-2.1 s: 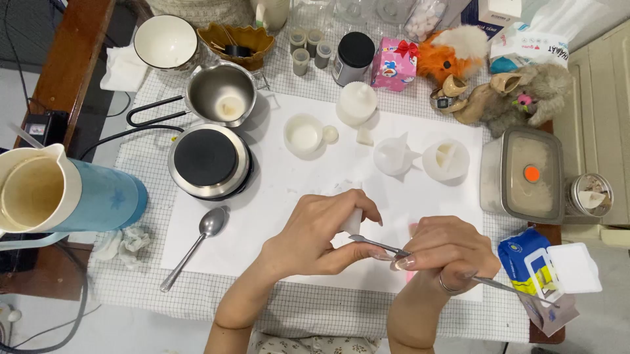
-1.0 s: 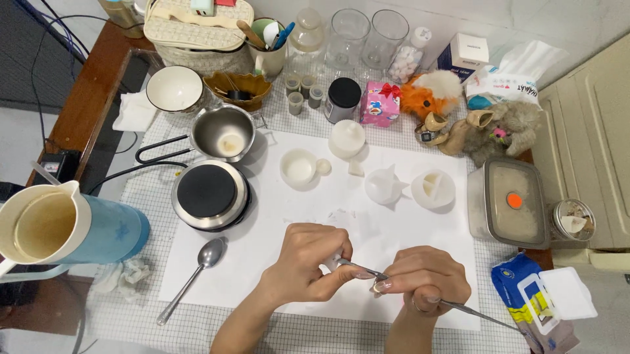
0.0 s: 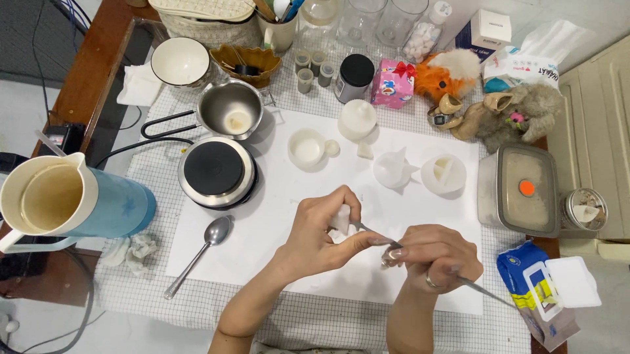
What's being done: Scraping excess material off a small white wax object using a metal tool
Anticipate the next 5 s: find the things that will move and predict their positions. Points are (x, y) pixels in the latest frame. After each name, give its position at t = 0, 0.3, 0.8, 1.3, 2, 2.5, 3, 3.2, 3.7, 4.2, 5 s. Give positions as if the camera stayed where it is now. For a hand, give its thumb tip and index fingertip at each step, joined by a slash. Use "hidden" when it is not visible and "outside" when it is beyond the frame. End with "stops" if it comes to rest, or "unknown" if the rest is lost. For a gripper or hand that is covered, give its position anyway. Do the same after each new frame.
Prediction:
small white wax piece: (341, 219) (348, 224) (343, 239) (332, 226) (326, 214) (343, 216) (344, 229) (343, 235) (348, 236) (350, 246) (340, 241)
long metal scraping tool: (435, 266) (434, 273) (436, 277) (412, 269) (451, 283) (441, 266) (435, 270) (436, 269) (442, 278) (450, 282) (435, 276)
left hand: (387, 240)/(351, 225) (382, 250)/(362, 229) (381, 245)/(353, 247) (375, 225)/(344, 242) (369, 217)/(357, 207) (367, 235)/(362, 218) (377, 245)/(359, 239) (374, 238)/(354, 245) (383, 260)/(362, 243) (387, 261)/(359, 252) (382, 249)/(348, 248)
right hand: (451, 263)/(403, 255) (450, 272)/(400, 263) (440, 281)/(392, 266) (412, 276)/(378, 252) (472, 294)/(422, 268) (448, 267)/(400, 257) (441, 273)/(396, 264) (439, 273)/(396, 258) (449, 278)/(401, 272) (450, 282)/(407, 274) (443, 283)/(396, 266)

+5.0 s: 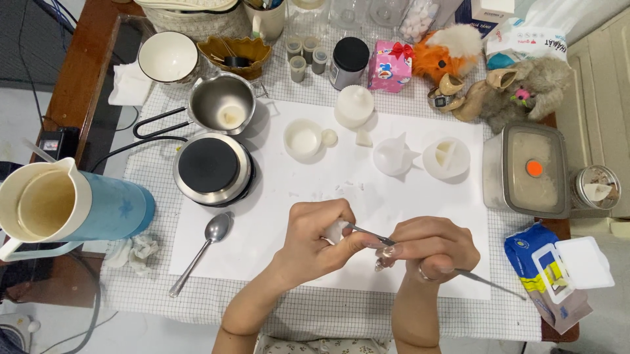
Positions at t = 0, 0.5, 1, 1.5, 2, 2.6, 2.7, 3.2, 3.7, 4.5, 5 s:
small white wax piece: (336, 231) (339, 234) (339, 237) (332, 217) (330, 226) (326, 241) (324, 239) (325, 236) (329, 222) (330, 239) (322, 230)
long metal scraping tool: (435, 263) (438, 260) (442, 258) (433, 254) (433, 264) (428, 269) (427, 269) (422, 267) (431, 257) (432, 266) (410, 261)
left hand: (378, 238)/(344, 238) (374, 245)/(350, 239) (377, 238)/(346, 245) (371, 223)/(339, 226) (372, 249)/(343, 229) (362, 248)/(335, 246) (363, 246)/(333, 244) (364, 238)/(331, 244) (371, 247)/(342, 228) (368, 243)/(337, 243) (359, 231)/(327, 236)
right hand: (443, 270)/(394, 254) (444, 264)/(398, 259) (444, 261)/(396, 255) (436, 256)/(386, 242) (439, 267)/(392, 260) (426, 274)/(383, 264) (424, 276)/(381, 263) (420, 273)/(376, 256) (436, 256)/(389, 253) (425, 266)/(383, 258) (409, 270)/(368, 251)

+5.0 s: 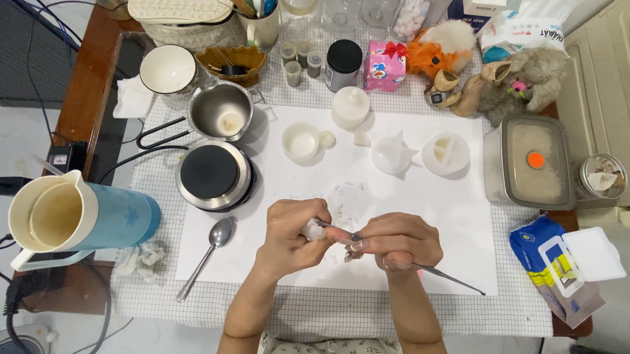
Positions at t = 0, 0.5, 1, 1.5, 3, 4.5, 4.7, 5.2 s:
small white wax piece: (314, 230) (309, 224) (328, 223) (321, 218) (348, 204) (325, 234) (324, 228) (329, 206)
long metal scraping tool: (401, 258) (381, 259) (426, 262) (405, 262) (436, 240) (420, 271) (415, 266) (429, 250)
left hand: (350, 230)/(320, 236) (350, 221)/(330, 224) (367, 252)/(347, 224) (359, 224)/(335, 228) (365, 222)/(369, 204) (357, 247)/(336, 238) (352, 236)/(337, 231) (368, 243)/(343, 211)
right hand: (399, 266)/(360, 249) (382, 278)/(354, 248) (429, 261)/(384, 258) (400, 267)/(367, 244) (453, 231)/(400, 231) (425, 272)/(382, 255) (422, 268)/(380, 248) (437, 254)/(386, 248)

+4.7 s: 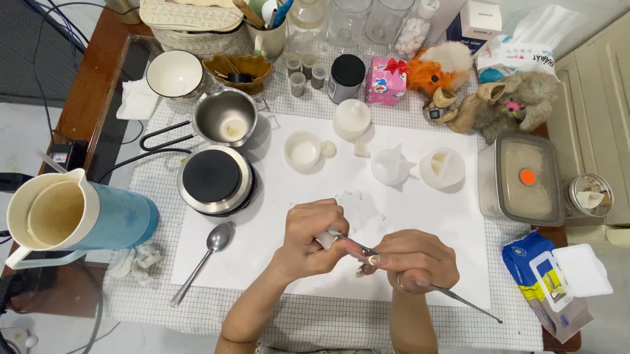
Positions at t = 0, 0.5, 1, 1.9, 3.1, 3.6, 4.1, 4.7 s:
small white wax piece: (328, 237) (332, 215) (330, 239) (328, 228) (328, 237) (324, 235) (321, 232) (328, 235)
long metal scraping tool: (415, 276) (429, 262) (427, 262) (425, 265) (424, 270) (418, 271) (397, 275) (428, 265)
left hand: (355, 246)/(339, 240) (370, 253)/(345, 221) (368, 253)/(343, 240) (366, 247)/(342, 226) (364, 246)/(337, 245) (361, 237)/(333, 244) (357, 233)/(334, 234) (362, 260)/(336, 241)
right hand: (423, 279)/(381, 258) (437, 265)/(386, 258) (433, 260)/(387, 263) (430, 268)/(386, 261) (421, 275)/(379, 263) (420, 278)/(379, 258) (406, 269)/(377, 257) (433, 260)/(387, 258)

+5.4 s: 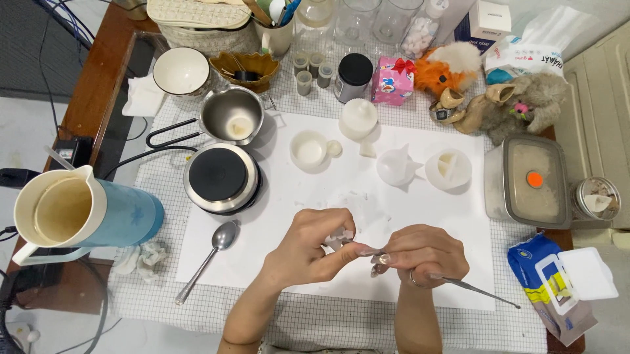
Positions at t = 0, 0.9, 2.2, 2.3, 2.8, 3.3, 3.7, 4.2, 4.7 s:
small white wax piece: (338, 238) (335, 233) (334, 235) (332, 237) (328, 232) (330, 228) (334, 236) (334, 223) (323, 226)
long metal scraping tool: (431, 274) (434, 267) (434, 273) (432, 275) (415, 277) (425, 271) (425, 271) (415, 273) (440, 268)
left hand: (368, 247)/(345, 246) (376, 255)/(349, 241) (370, 251)/(344, 244) (368, 252)/(342, 246) (363, 238)/(337, 243) (368, 250)/(342, 238) (369, 246)/(345, 247) (369, 228)/(347, 235) (362, 238)/(347, 235)
right hand: (430, 275)/(388, 265) (439, 270)/(393, 264) (428, 273)/(386, 265) (425, 277)/(384, 266) (407, 278)/(374, 260) (438, 278)/(388, 259) (415, 274)/(381, 259) (405, 275)/(376, 251) (429, 261)/(397, 248)

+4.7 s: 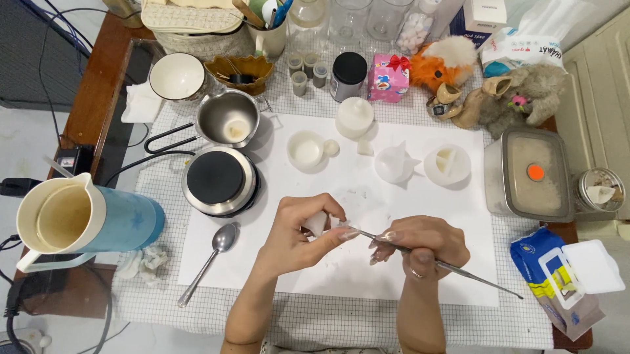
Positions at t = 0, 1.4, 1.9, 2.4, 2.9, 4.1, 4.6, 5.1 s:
small white wax piece: (316, 222) (326, 235) (326, 234) (324, 234) (323, 224) (331, 235) (322, 234) (318, 222)
long metal scraping tool: (433, 261) (427, 273) (423, 274) (420, 273) (403, 281) (432, 270) (424, 274) (402, 272)
left hand: (354, 234)/(340, 231) (364, 266)/(344, 246) (363, 256)/(338, 249) (361, 242)/(335, 247) (362, 228)/(339, 230) (370, 259)/(350, 245) (364, 258)/(341, 249) (356, 229)/(340, 232)
right hand: (421, 254)/(391, 242) (418, 277)/(382, 267) (412, 277)/(380, 265) (404, 273)/(375, 259) (393, 268)/(371, 250) (420, 270)/(387, 258) (404, 268)/(375, 261) (387, 268)/(367, 250)

